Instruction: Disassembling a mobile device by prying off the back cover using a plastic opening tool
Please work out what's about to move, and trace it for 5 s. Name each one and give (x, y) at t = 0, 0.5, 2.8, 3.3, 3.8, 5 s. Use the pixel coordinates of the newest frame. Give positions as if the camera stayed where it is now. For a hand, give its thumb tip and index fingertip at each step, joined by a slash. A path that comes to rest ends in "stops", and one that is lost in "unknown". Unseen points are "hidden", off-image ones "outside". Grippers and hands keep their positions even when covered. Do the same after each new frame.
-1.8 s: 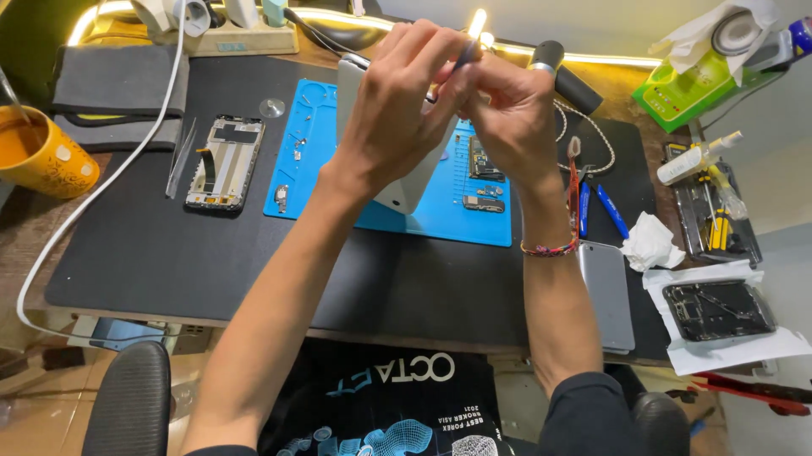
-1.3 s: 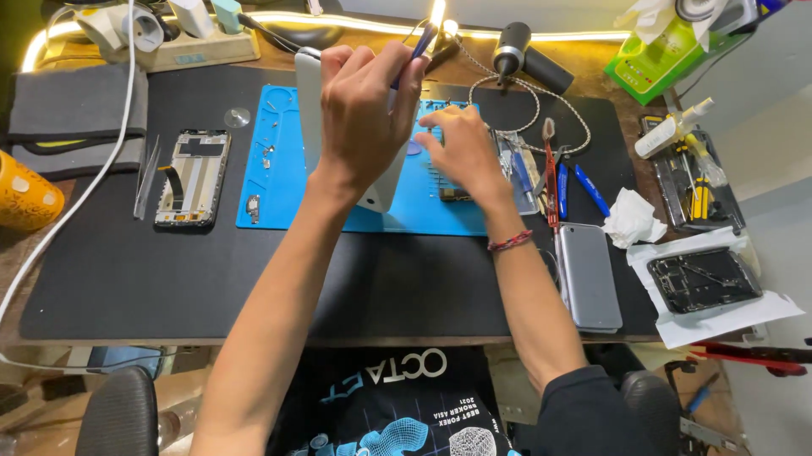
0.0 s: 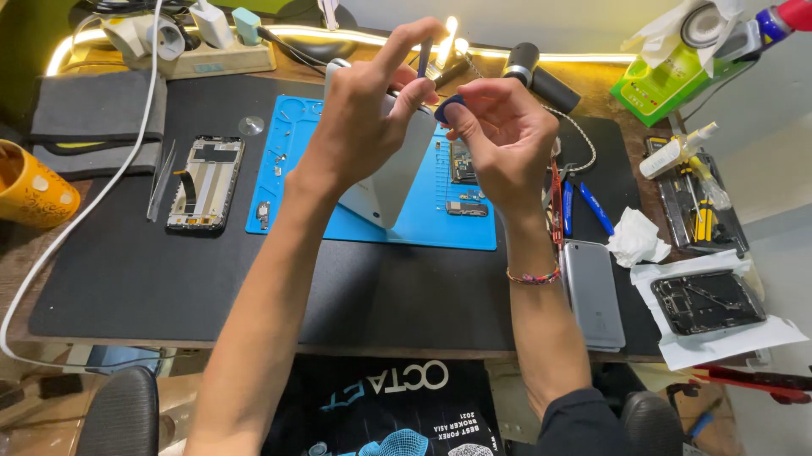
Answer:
white tablet: (378, 149) (370, 156) (370, 161) (365, 172) (359, 161) (360, 162)
blue plastic pry stick: (424, 58) (411, 63) hidden hidden (389, 98) hidden
blue triangular opening pick: (448, 110) (415, 109) (425, 109) (413, 142) (411, 115) (415, 120)
left hand: (435, 87)/(438, 32) (421, 87)/(418, 33) (406, 87)/(402, 101) (386, 100)/(390, 116) (391, 89)/(390, 99) (397, 92)/(400, 99)
right hand: (448, 107)/(460, 92) (420, 105)/(437, 111) (463, 99)/(473, 107) (413, 143)/(426, 137) (413, 118)/(431, 111) (418, 116)/(430, 123)

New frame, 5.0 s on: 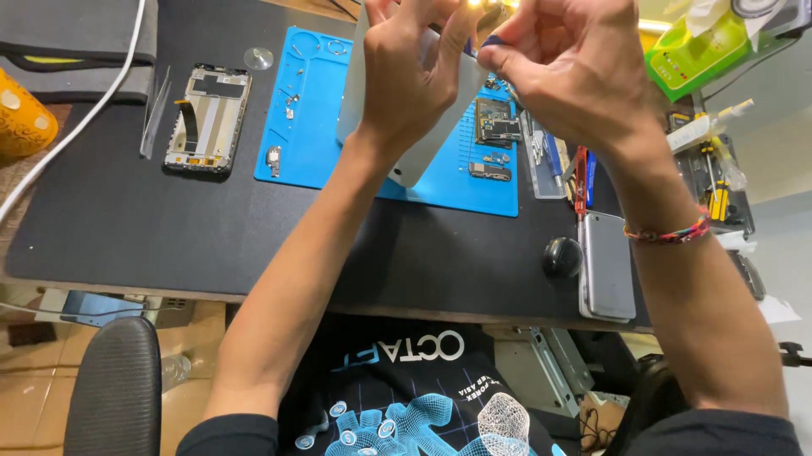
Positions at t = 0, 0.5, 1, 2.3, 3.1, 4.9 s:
blue triangular opening pick: (491, 47) (486, 42) (469, 36) (465, 45) (473, 47) (495, 83)
left hand: (473, 9)/(469, 21) (475, 12)/(472, 16) (462, 11)/(447, 37) (455, 23)/(446, 39) (468, 41)/(456, 35) unknown
right hand: (481, 48)/(495, 56) (485, 49)/(521, 64) (497, 48)/(496, 49) (472, 42)/(498, 60) (472, 52)/(483, 60) (482, 79)/(510, 93)

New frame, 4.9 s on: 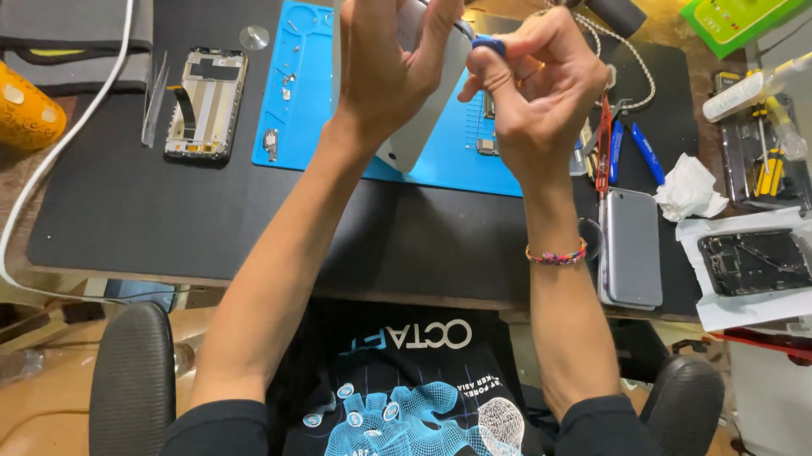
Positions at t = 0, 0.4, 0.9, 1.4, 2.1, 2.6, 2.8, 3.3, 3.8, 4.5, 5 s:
white tablet: hidden (393, 74) (375, 53) (381, 68) (381, 67) (378, 56) (375, 63) (374, 58) (373, 55) (372, 34) (378, 25)
blue triangular opening pick: (487, 46) (479, 38) (468, 34) (466, 56) (467, 52) (438, 83) (437, 98) (435, 119) (440, 101) hidden hidden
right hand: (473, 42)/(506, 57) (471, 33)/(485, 40) (463, 26)/(474, 45) (457, 48)/(483, 62) (472, 41)/(462, 57) (441, 77)/(442, 94) (433, 94)/(440, 109) (433, 119)/(432, 124) (440, 99)/(437, 111) (416, 71)/(459, 20) outside

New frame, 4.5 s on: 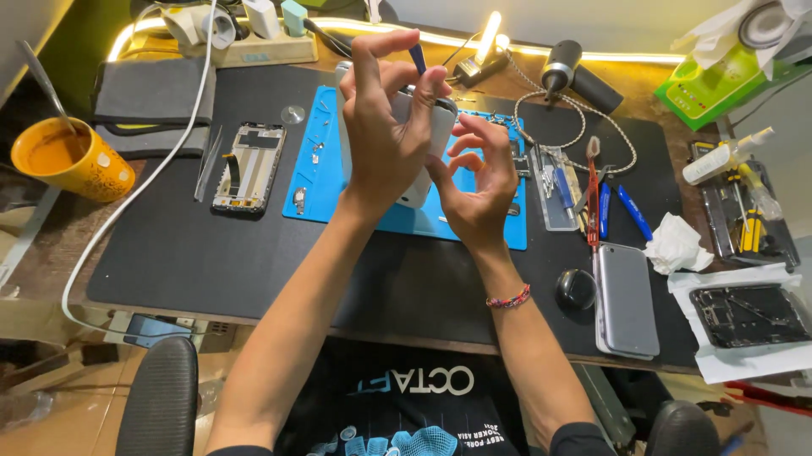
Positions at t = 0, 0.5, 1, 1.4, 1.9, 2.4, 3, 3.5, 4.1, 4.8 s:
blue plastic pry stick: (419, 61) (425, 69) (520, 49) (521, 150) (508, 162) (486, 168) (482, 172) stops
left hand: (441, 72)/(415, 49) (437, 60)/(416, 48) (450, 86)/(447, 64) (466, 101)/(460, 110) (465, 104)/(458, 114) (461, 109)/(456, 117) (455, 123)/(436, 110) (462, 119)/(426, 110) stops
right hand: (427, 157)/(459, 123) (442, 97)/(452, 94) (498, 84)/(494, 89) (513, 167)/(520, 168) (499, 176)/(509, 175) (494, 181)/(495, 179) (442, 169)/(446, 143) (442, 225)/(453, 224) (494, 171)/(498, 178) (452, 158)/(455, 145)

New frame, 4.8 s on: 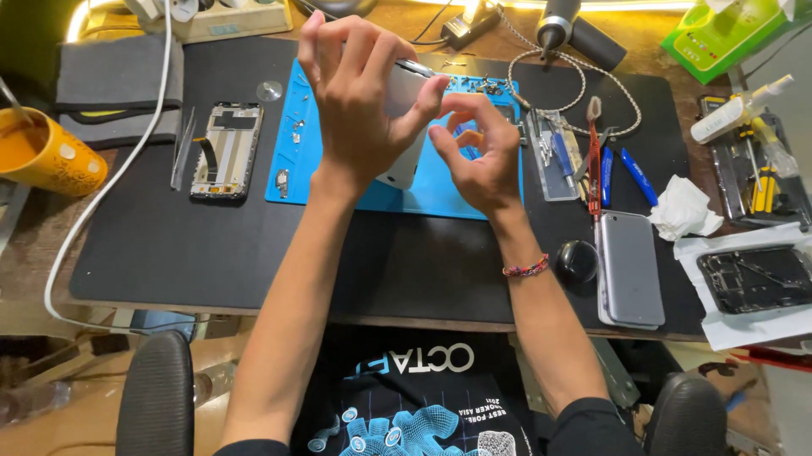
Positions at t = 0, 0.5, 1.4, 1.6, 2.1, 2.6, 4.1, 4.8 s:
white tablet: (378, 111) (383, 111) (380, 105) (386, 104) (396, 103) (397, 104) (468, 135) (435, 145)
left hand: (443, 77)/(406, 68) (446, 77)/(399, 62) (425, 105)/(413, 83) (436, 85)/(424, 71) (450, 111)/outside (452, 116)/(394, 10) (498, 203)/(531, 80) (447, 201)/(508, 119)
right hand: (436, 125)/(439, 110) (436, 121)/(411, 110) (425, 137)/(413, 122) (428, 132)/(422, 101) (435, 137)/(427, 118) (404, 204)/(418, 199) (540, 81)/(492, 79) (490, 125)/(493, 96)

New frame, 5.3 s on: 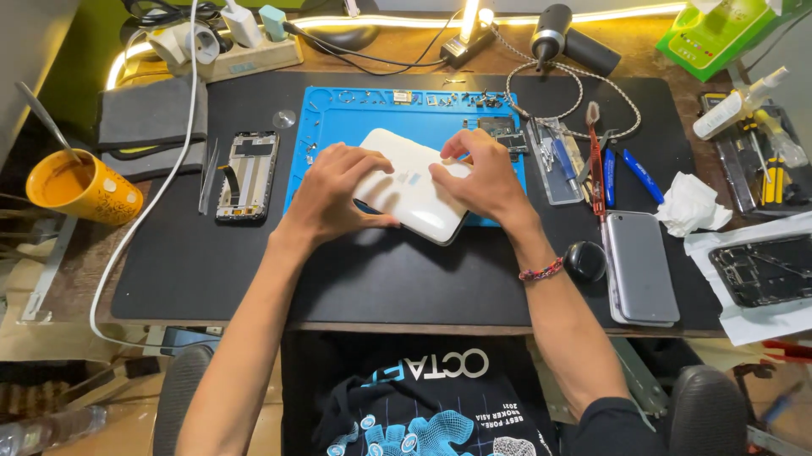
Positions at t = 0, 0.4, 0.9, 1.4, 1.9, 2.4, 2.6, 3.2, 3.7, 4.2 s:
white tablet: (409, 184) (382, 180) (371, 171) (373, 172) (369, 170) (370, 167) (365, 169) (361, 166) (358, 171) (361, 173)
left hand: (399, 221)/(392, 173) (383, 204)/(351, 201) (365, 192)/(340, 210) (367, 191)/(340, 206) (364, 184)/(330, 201) (364, 180)/(334, 160) (360, 181)/(347, 163) (349, 168)/(345, 163) (352, 176)/(344, 167) (353, 179)/(349, 168)
right hand: (430, 167)/(444, 155) (389, 215)/(403, 156) (395, 215)/(396, 168) (387, 223)/(395, 175) (382, 210)/(393, 166) (379, 195)/(393, 163) (374, 201)/(392, 171) (401, 184)/(402, 173) (403, 188)/(402, 195) (373, 224)/(378, 194)

